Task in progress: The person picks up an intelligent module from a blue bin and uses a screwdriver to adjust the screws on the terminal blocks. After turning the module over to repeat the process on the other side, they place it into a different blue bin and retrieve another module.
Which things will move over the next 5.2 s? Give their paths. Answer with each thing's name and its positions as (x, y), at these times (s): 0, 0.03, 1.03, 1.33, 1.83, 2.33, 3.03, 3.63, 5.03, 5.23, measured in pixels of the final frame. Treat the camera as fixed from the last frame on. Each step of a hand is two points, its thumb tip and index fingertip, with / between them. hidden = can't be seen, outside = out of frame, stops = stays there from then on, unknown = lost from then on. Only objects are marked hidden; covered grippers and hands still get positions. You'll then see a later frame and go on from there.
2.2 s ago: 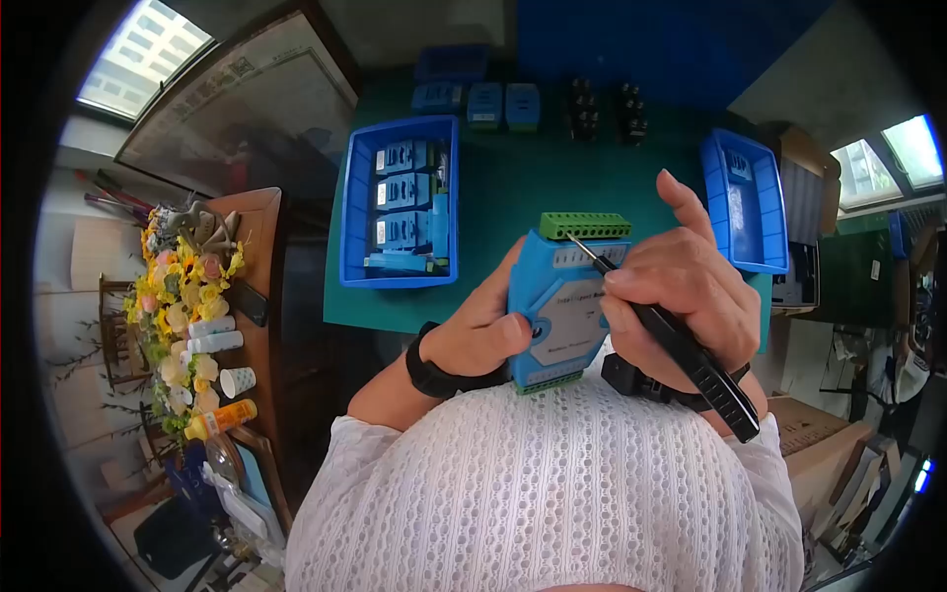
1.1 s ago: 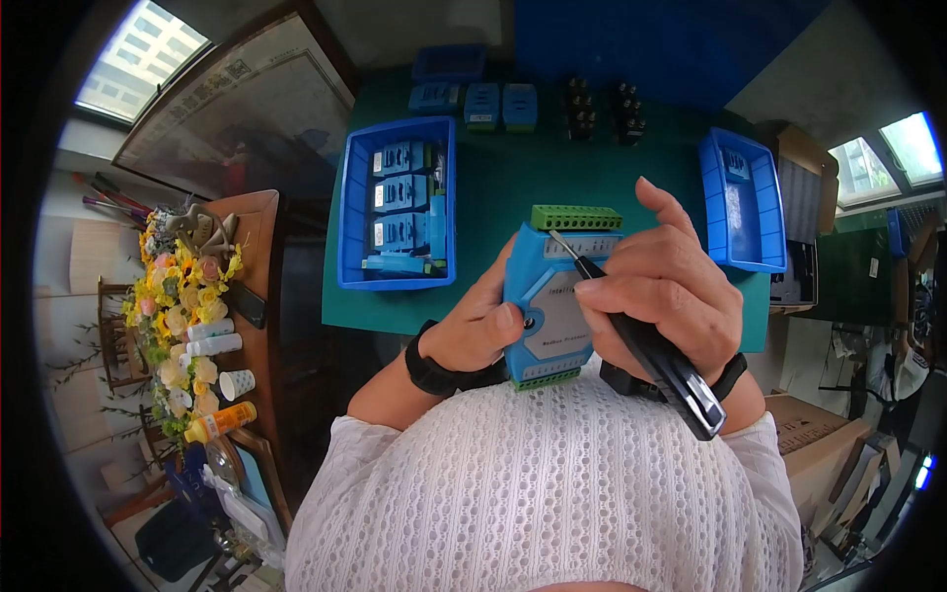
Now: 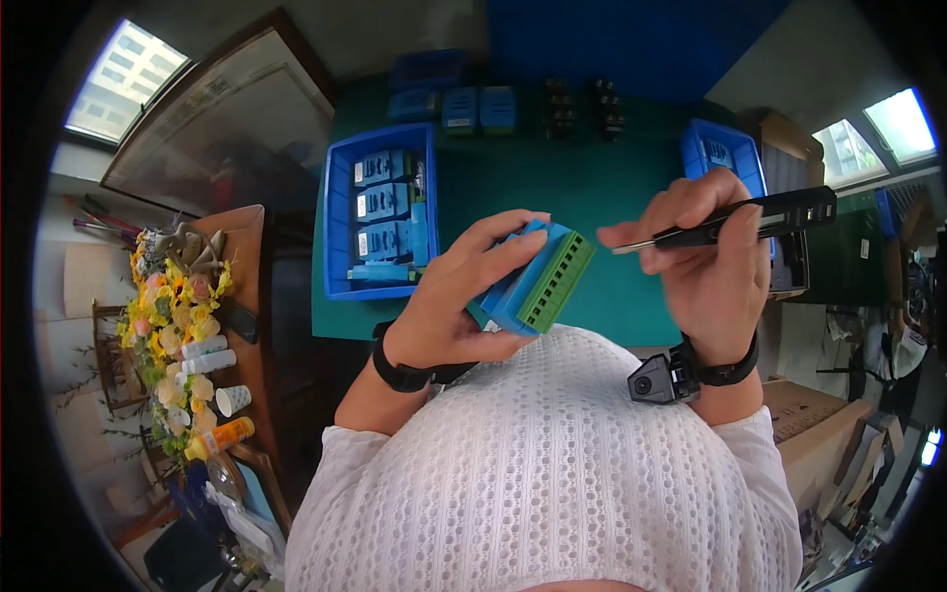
blue module with green terminal blocks: (533, 277) (533, 278) (542, 292) (541, 292) (544, 294) (544, 290) (541, 288) hidden (534, 276) (534, 276)
black tester screwdriver: (732, 222) (731, 226) (726, 253) (724, 254) (723, 254) (718, 258) (707, 255) (696, 257) (680, 254) (678, 257)
left hand: (529, 333)/(546, 235) (529, 332)/(549, 240) (534, 341)/(564, 258) stops
right hand: (757, 207)/(683, 218) (753, 208)/(678, 218) (681, 257)/(649, 249) (673, 259)/(644, 252) (668, 261)/(642, 254) (656, 267)/(640, 260) (646, 259)/(636, 258) (634, 261)/(624, 260) (611, 270)/(610, 263) (604, 274)/(603, 270)

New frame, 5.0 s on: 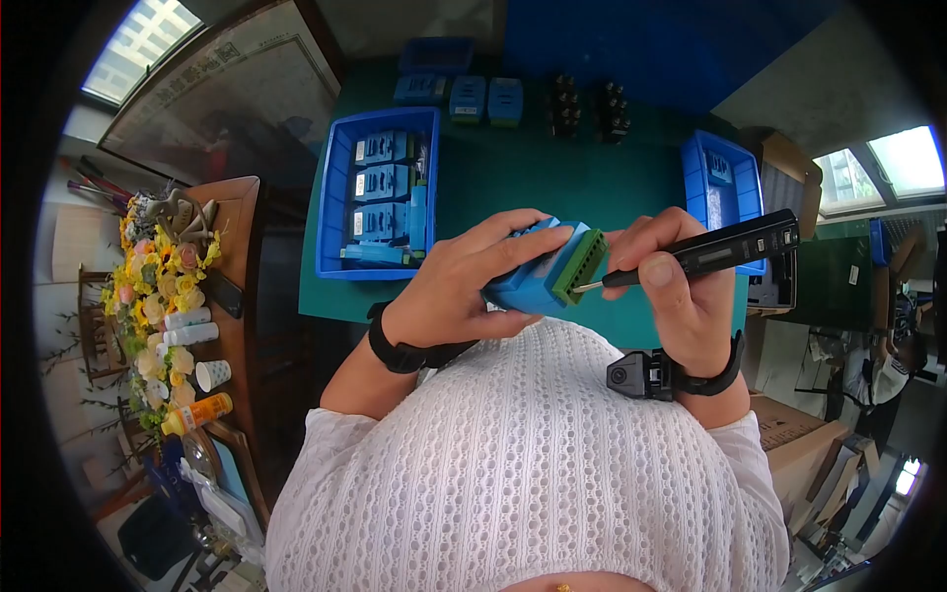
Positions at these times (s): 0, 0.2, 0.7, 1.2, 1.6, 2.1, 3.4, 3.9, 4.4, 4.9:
blue module with green terminal blocks: (543, 266) (543, 266) (490, 183) (494, 175) (492, 178) (489, 186) (477, 173) (484, 183) stops
black tester screwdriver: (695, 256) (693, 259) (701, 204) (701, 266) (691, 293) (688, 305) (698, 327) (657, 361) (647, 361) (631, 373)
left hand: (531, 318)/(566, 233) (530, 316)/(563, 232) (432, 166)/(513, 161) (398, 176)/(522, 150) (396, 191)/(527, 143) (396, 214)/(524, 144) (386, 204)/(500, 133) (391, 222)/(511, 136) (396, 224)/(511, 137) (406, 231)/(507, 138)
right hand: (630, 264)/(627, 258) (622, 268)/(619, 265) (703, 183)/(672, 180) (705, 283)/(657, 232) (664, 321)/(642, 262) (645, 338)/(633, 274) (618, 335)/(634, 293) (591, 353)/(610, 325) (583, 343)/(601, 326) (577, 340)/(590, 330)

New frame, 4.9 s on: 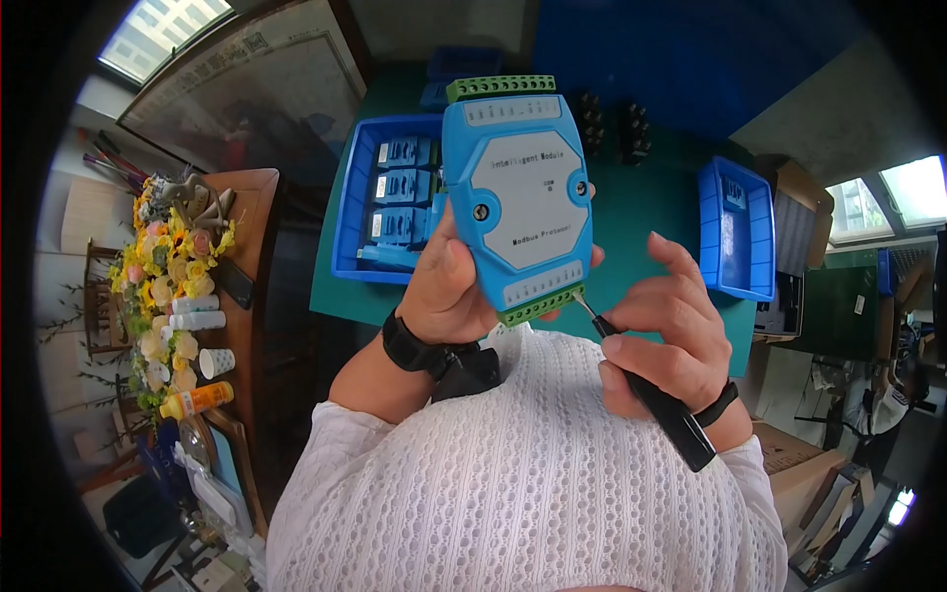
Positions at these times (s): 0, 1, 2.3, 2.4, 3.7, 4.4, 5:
black tester screwdriver: (650, 388) (657, 389) (652, 391) (648, 390) (671, 343) (649, 372) (637, 376)
right hand: (599, 354)/(613, 345) (602, 360)/(621, 344) (593, 360)/(614, 350) (591, 358)/(608, 347) (606, 330)/(615, 319) (587, 360)/(603, 340) (576, 358)/(594, 344)

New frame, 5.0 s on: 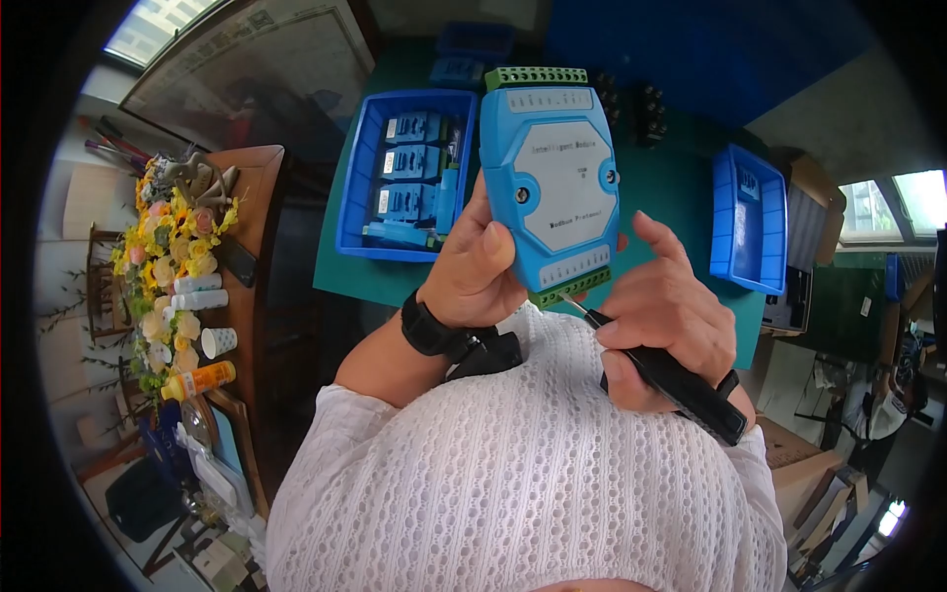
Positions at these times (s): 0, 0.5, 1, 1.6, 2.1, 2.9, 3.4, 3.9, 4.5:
blue module with green terminal blocks: (553, 185) (556, 187) (557, 190) (558, 184) (541, 142) (553, 154) stops
black tester screwdriver: (658, 369) (661, 380) (651, 380) (654, 374) (754, 201) (744, 249) (736, 254) (733, 263) (742, 262)
left hand: (494, 226)/(568, 144) (498, 221)/(562, 142) (499, 225)/(566, 144) (505, 221)/(575, 147) (456, 115)/(581, 115) (468, 134)/(584, 137) (461, 140)/(574, 132) (460, 141)/(577, 133) (466, 139)/(581, 134)
right hand: (596, 347)/(614, 333) (599, 350)/(611, 346) (595, 347)/(605, 349) (588, 343)/(603, 339) (758, 176)/(724, 161) (710, 221)/(696, 196) (688, 216)/(679, 197) (691, 220)/(677, 201) (710, 230)/(689, 209)

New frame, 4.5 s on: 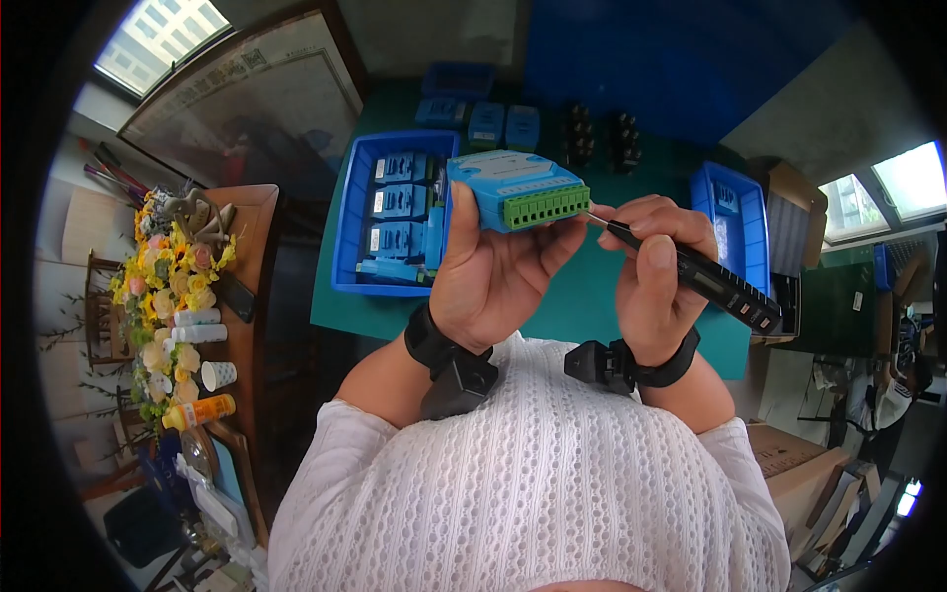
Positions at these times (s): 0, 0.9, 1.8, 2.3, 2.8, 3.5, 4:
black tester screwdriver: (690, 268) (677, 285) (665, 290) (658, 293) (653, 301) (648, 303) (728, 287)
left hand: (442, 183)/(545, 169) (440, 189)/(547, 171) (437, 193)/(551, 170) (439, 195)/(548, 170) (441, 200)/(546, 170) (444, 201)/(549, 175) (533, 246)/(526, 159)
right hand: (654, 243)/(638, 227) (630, 265)/(622, 243) (609, 268)/(612, 248) (602, 274)/(605, 254) (591, 288)/(597, 261) (585, 293)/(589, 269) (714, 229)/(701, 214)

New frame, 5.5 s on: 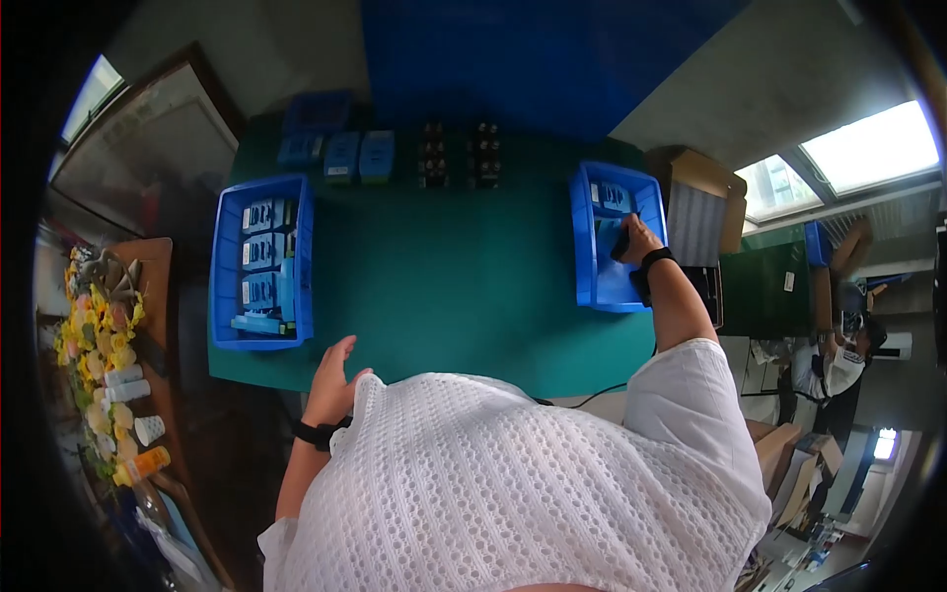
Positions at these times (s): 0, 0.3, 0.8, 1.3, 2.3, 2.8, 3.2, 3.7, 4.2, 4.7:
black tester screwdriver: (621, 243) (614, 239) (631, 232) (634, 236) (558, 291) (557, 291) (481, 323) (425, 359) (400, 397) (401, 420)
blue module with green terminal blocks: (287, 292) (287, 292) (287, 292) (287, 292) (286, 277) (230, 301) (303, 362) (297, 363) (296, 361) (296, 371)
left hand: (369, 375)/(353, 339) (369, 379)/(356, 344) (367, 370)/(358, 334) (301, 357)/(288, 327) (302, 293)/(275, 270) (212, 314)/(239, 263) (292, 404)/(291, 281) (285, 398)/(293, 292) (291, 398)/(287, 299) (296, 409)/(282, 308)
right hand: (618, 258)/(624, 224) (614, 253)/(615, 223) (633, 236)/(637, 215) (625, 240)/(636, 231) (534, 278)/(543, 260) (526, 265)/(494, 230) (494, 293)/(432, 284) (395, 349)/(384, 298) (344, 384)/(362, 323) (333, 382)/(346, 350)

